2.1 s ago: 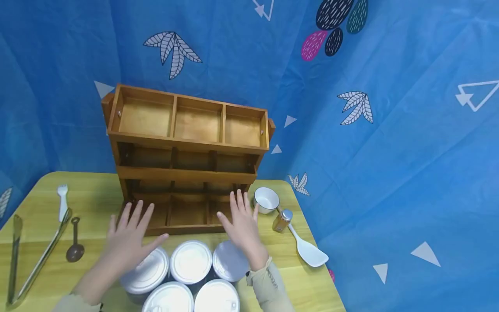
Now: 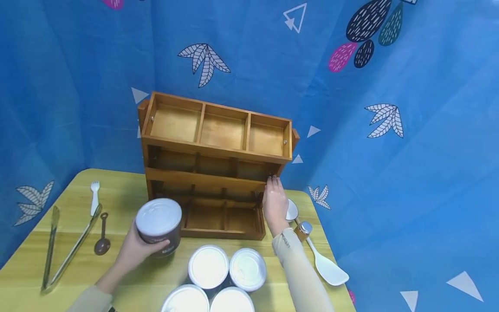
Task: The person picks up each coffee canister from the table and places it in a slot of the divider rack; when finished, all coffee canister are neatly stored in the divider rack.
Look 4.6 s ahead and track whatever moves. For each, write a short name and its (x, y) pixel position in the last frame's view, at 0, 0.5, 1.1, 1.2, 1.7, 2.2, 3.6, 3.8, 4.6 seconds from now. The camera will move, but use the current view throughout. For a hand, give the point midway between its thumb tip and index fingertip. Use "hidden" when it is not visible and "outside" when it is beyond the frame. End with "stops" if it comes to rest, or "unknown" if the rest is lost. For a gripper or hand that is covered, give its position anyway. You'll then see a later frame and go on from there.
dark brown coffee canister with white lid: (160, 225) (170, 205) (176, 203) stops
brown coffee canister with white lid: (208, 270) (208, 270) (208, 270) (208, 270) (208, 270) (208, 270) hidden hidden (219, 217)
left hand: (161, 224) (171, 198) (175, 200) (175, 201) (169, 213) (189, 267) unknown

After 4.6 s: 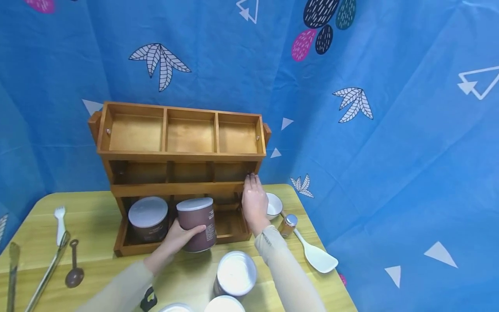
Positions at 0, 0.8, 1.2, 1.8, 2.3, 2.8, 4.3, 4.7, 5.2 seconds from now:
red coffee canister with white lid: (235, 276) (235, 276) (235, 276) (235, 276) (235, 276) (237, 277) (231, 212) stops
left hand: (201, 219) (195, 214) (194, 217) (196, 247) (229, 272) (238, 274) (234, 207) (233, 208) (232, 213)

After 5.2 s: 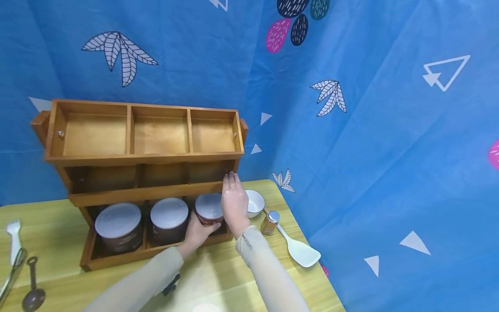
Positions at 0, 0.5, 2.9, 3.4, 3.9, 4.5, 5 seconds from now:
blue coffee canister with pull-tab lid: outside outside hidden (86, 265) (51, 152) (66, 98) (90, 110)
left hand: (211, 214) (207, 240) unknown

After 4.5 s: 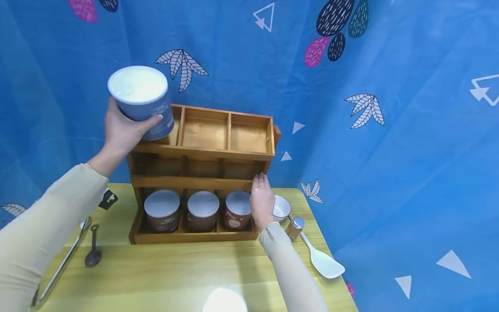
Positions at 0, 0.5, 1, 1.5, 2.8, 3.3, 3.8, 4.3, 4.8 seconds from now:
blue coffee canister with pull-tab lid: (143, 101) (156, 112) (156, 118) stops
blue coffee canister with white lid: (225, 303) (225, 303) (225, 303) (225, 303) (225, 303) (219, 288) (213, 271) (203, 202) (205, 126)
left hand: (146, 101) (157, 111) (159, 118) (150, 124) unknown

